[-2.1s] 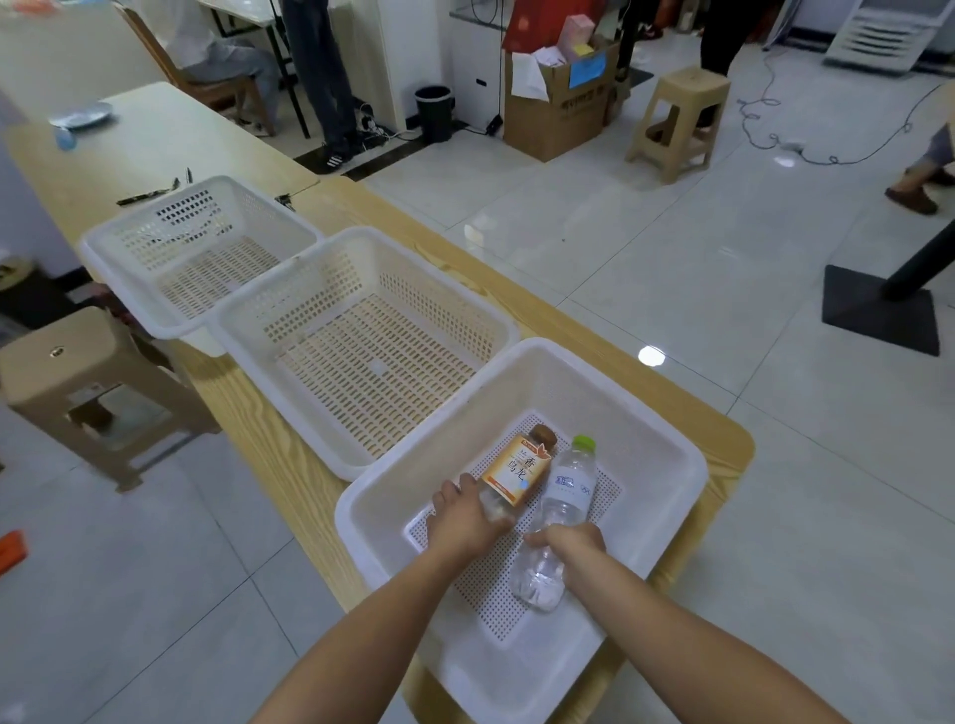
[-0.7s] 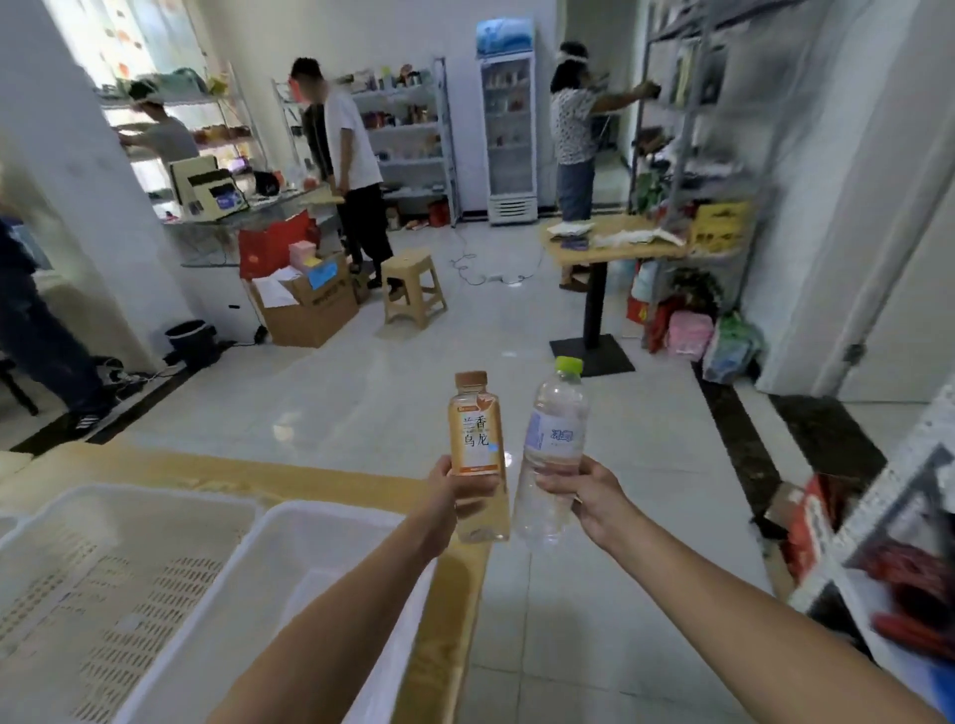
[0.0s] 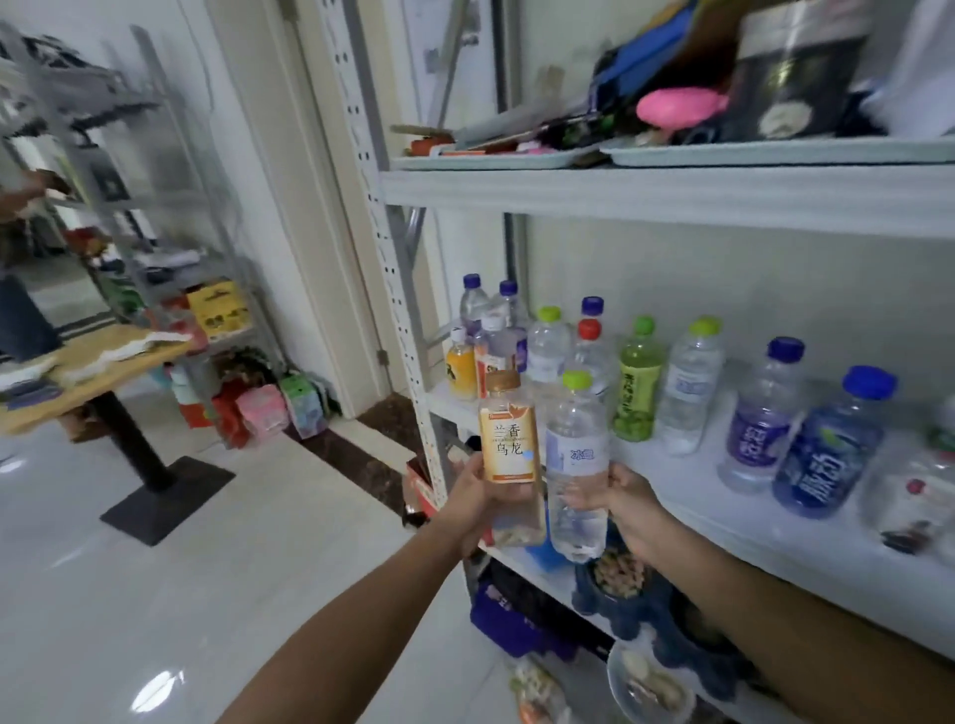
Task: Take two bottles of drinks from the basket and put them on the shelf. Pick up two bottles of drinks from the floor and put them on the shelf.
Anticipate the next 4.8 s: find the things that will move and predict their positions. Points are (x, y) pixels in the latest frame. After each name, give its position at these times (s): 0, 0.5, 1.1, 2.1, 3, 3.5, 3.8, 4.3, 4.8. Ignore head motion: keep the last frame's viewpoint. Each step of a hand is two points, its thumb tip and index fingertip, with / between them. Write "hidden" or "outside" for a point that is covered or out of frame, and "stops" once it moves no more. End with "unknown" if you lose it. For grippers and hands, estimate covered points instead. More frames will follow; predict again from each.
brown-capped oolong tea bottle: (510, 460) (637, 433) (645, 418) stops
green-capped clear water bottle: (577, 467) (711, 441) (709, 437) (705, 429) (699, 420) stops
left hand: (535, 502)/(517, 460) (652, 481)/(640, 425) (654, 458)/(644, 418) (654, 451)/(632, 417) (613, 515)/(600, 464) (512, 612)/(476, 566) (493, 661)/(455, 627) (504, 719)/(472, 715) outside
right hand: (564, 507)/(570, 474) (673, 476)/(701, 443) (672, 467)/(710, 440) (668, 485)/(718, 446) (697, 540)/(731, 520) (627, 622)/(654, 612) (603, 680)/(620, 658) outside outside

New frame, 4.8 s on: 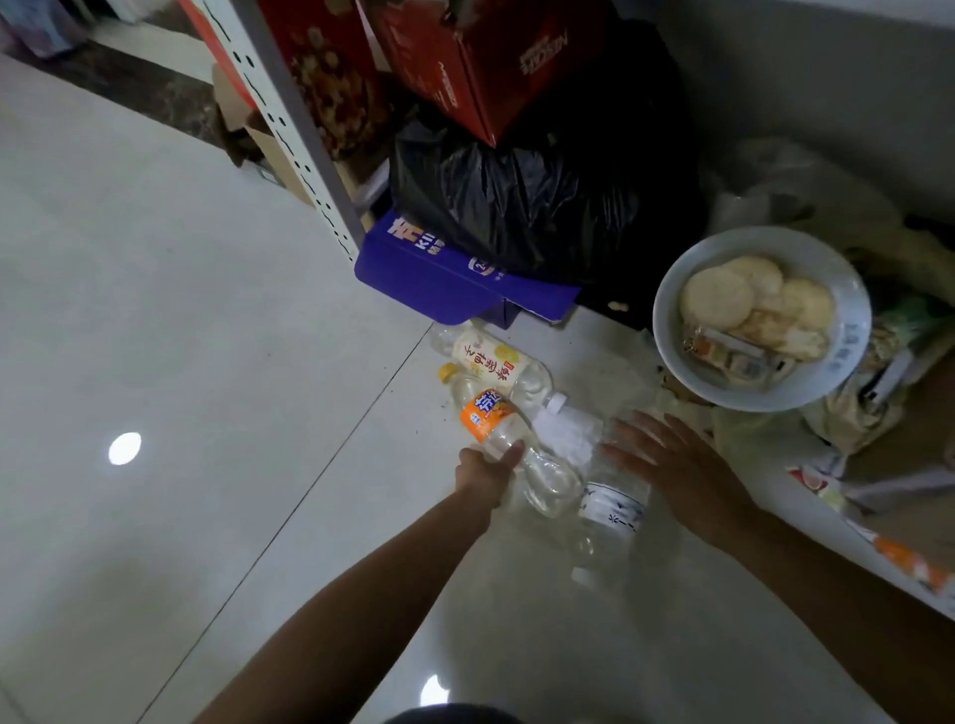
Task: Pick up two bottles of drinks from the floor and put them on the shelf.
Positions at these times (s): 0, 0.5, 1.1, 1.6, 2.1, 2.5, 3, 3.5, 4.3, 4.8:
orange-label Fanta bottle: (507, 439) (500, 445) (241, 415) hidden hidden hidden hidden hidden hidden hidden
white-capped clear water bottle: (610, 511) (604, 518) (482, 330) hidden hidden hidden hidden hidden hidden hidden
left hand: (521, 437)/(488, 455) (520, 437)/(499, 445) (362, 445)/(323, 435) unknown
right hand: (677, 479)/(607, 446) (643, 485)/(611, 466) (528, 447)/(569, 380) unknown

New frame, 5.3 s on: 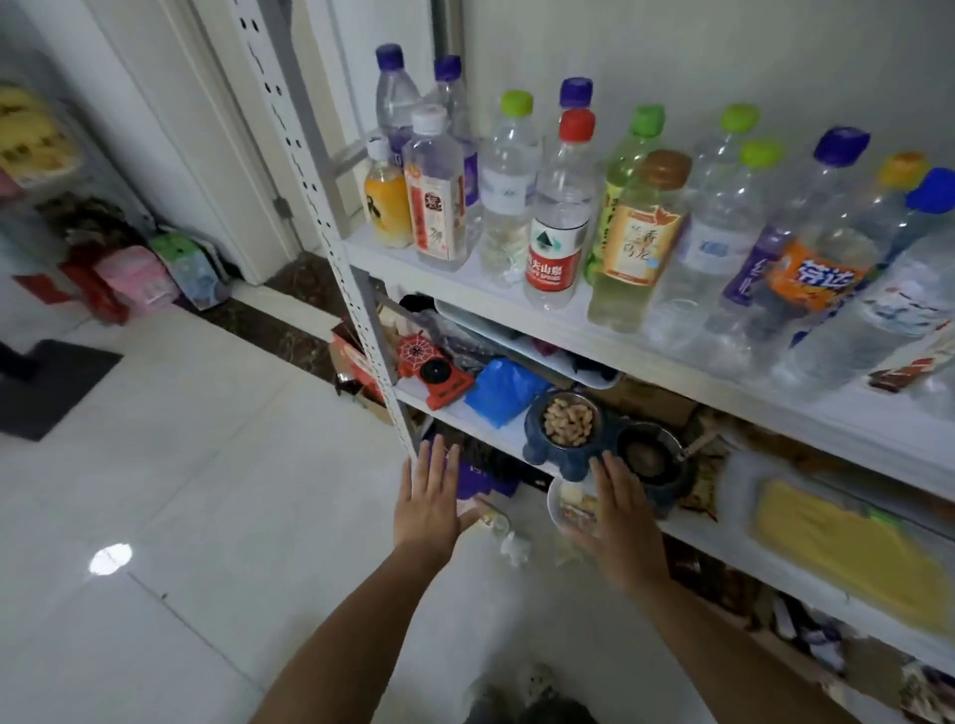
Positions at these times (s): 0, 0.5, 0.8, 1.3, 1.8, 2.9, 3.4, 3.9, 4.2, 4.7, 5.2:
cream-label honey pomelo drink bottle: (491, 518) (491, 518) (491, 518) (487, 521) (466, 537) (666, 475) outside outside outside outside outside
left hand: (488, 496)/(452, 442) (458, 532)/(442, 494) (462, 521)/(464, 485) (476, 531)/(488, 502) (467, 547)/(464, 522) (670, 513)/(669, 436) outside outside outside outside outside
right hand: (554, 536)/(591, 466) (488, 537)/(504, 503) (496, 527)/(511, 497) (497, 550)/(515, 515) (499, 556)/(514, 517) (727, 513)/(803, 433) outside outside outside outside outside

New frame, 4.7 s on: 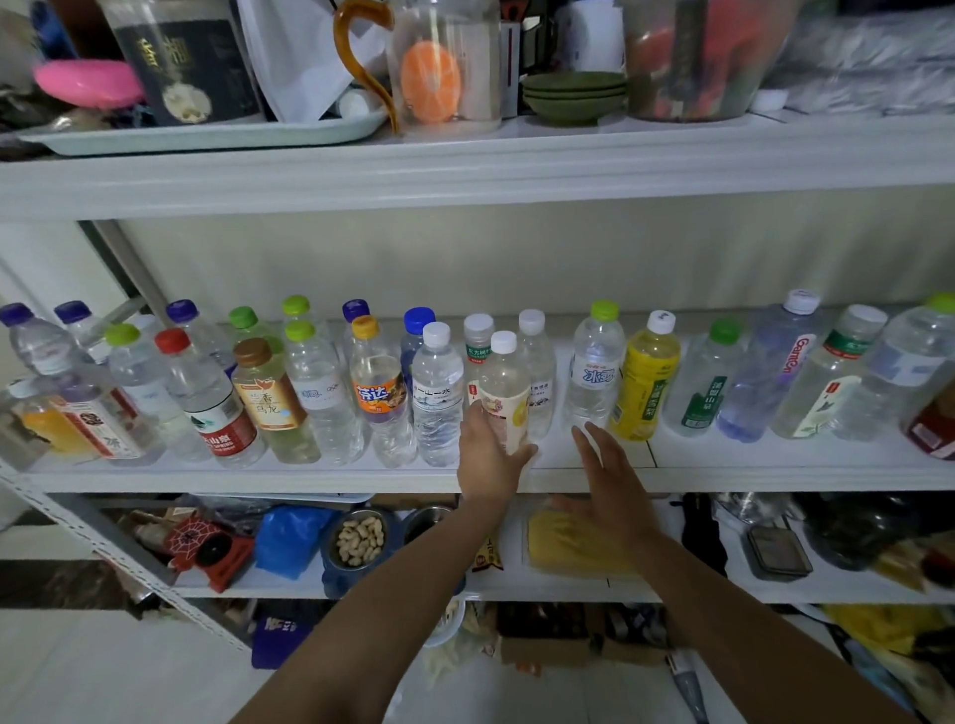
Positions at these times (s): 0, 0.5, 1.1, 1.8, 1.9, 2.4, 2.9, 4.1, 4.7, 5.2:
left hand: (532, 445)/(483, 402) (515, 446)/(474, 393) (494, 448)/(469, 431) (494, 458)/(465, 447) (498, 458)/(463, 452) (585, 575)/(562, 492) (777, 678)/(720, 574) outside/(721, 668) (681, 697)/(703, 666) (675, 712)/(684, 686)
right hand: (542, 490)/(572, 435) (538, 487)/(566, 436) (543, 491)/(576, 433) (550, 496)/(585, 436) (561, 501)/(591, 435) (670, 548)/(708, 519) (954, 694)/outside outside outside/(803, 722) outside

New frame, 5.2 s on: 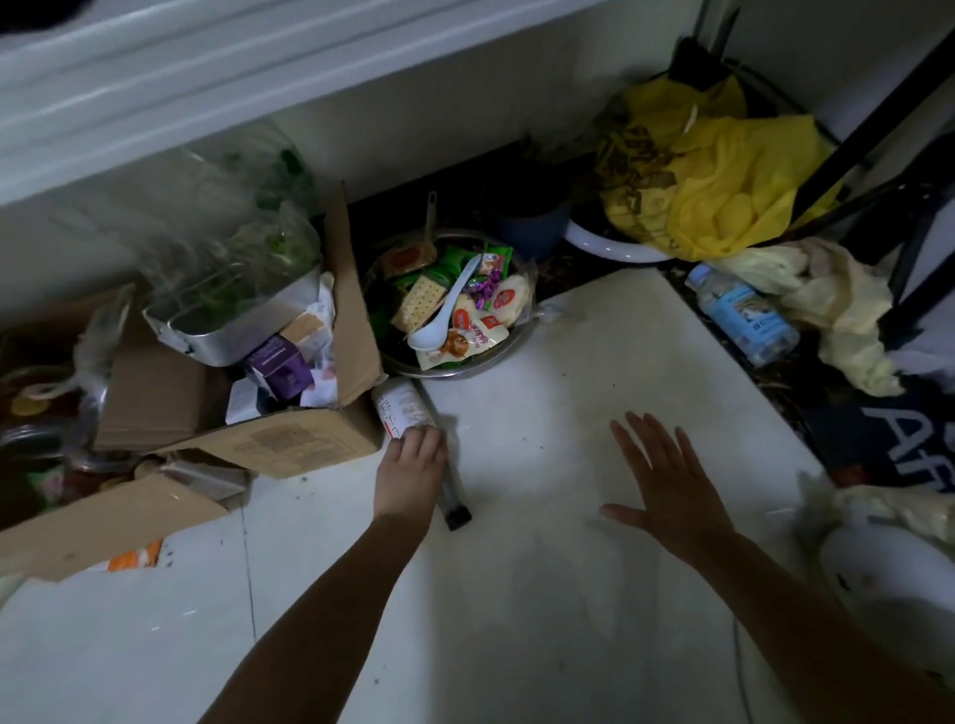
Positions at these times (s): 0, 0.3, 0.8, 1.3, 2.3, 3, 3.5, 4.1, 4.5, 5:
black-capped bottle with white label: (424, 451) (441, 453) (476, 481) (480, 492) (564, 404) (559, 404) (567, 429) hidden hidden hidden
small blue-label bottle with blue cap: (745, 315) (745, 315) (745, 315) (745, 315) (735, 305) (664, 381) (666, 421) hidden hidden hidden
left hand: (411, 509)/(425, 460) (444, 476)/(445, 442) (448, 524)/(439, 449) (471, 545)/(447, 491) (599, 442)/(534, 400) (597, 431)/(531, 419) (602, 489)/(589, 456) unknown
right hand: (598, 492)/(625, 433) (611, 510)/(639, 440) (643, 504)/(674, 446) (735, 468)/(764, 404) (703, 347)/(759, 310) (640, 417)/(693, 391) (638, 439)/(642, 438) unknown

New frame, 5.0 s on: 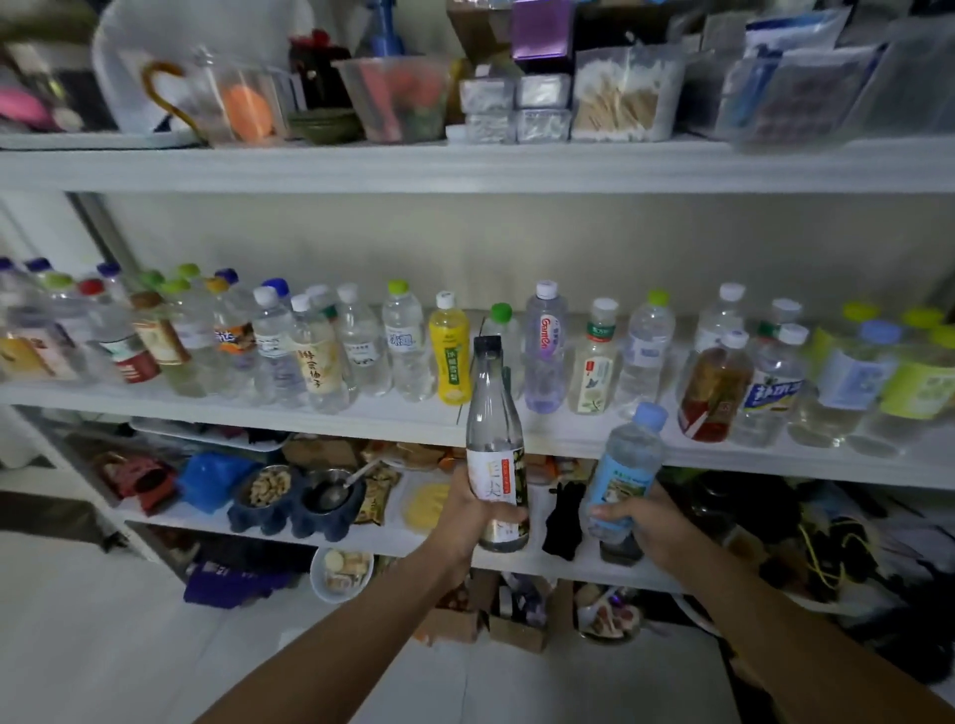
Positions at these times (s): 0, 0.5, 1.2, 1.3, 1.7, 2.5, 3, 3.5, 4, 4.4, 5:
black-capped bottle with white label: (495, 451) (474, 398) (372, 369) (365, 370) (368, 370) (365, 373) (373, 364) stops
small blue-label bottle with blue cap: (624, 475) (547, 408) (426, 388) (419, 386) (417, 379) (412, 384) (415, 384) (416, 386) (411, 382) stops
left hand: (531, 521)/(500, 474) (500, 453)/(484, 417) (372, 421)/(368, 390) (369, 417)/(361, 387) (372, 410)/(352, 379) (373, 413)/(356, 378) (375, 398)/(356, 376) (369, 404)/(356, 377) (365, 400)/(354, 375) stops
right hand: (586, 520)/(593, 489) (517, 449)/(531, 410) (392, 421)/(423, 389) (383, 419)/(417, 385) (380, 414)/(421, 383) (369, 414)/(420, 387) (382, 420)/(421, 385) (378, 421)/(425, 396) (386, 421)/(418, 391) (385, 414)/(420, 382) (386, 411)/(418, 384)

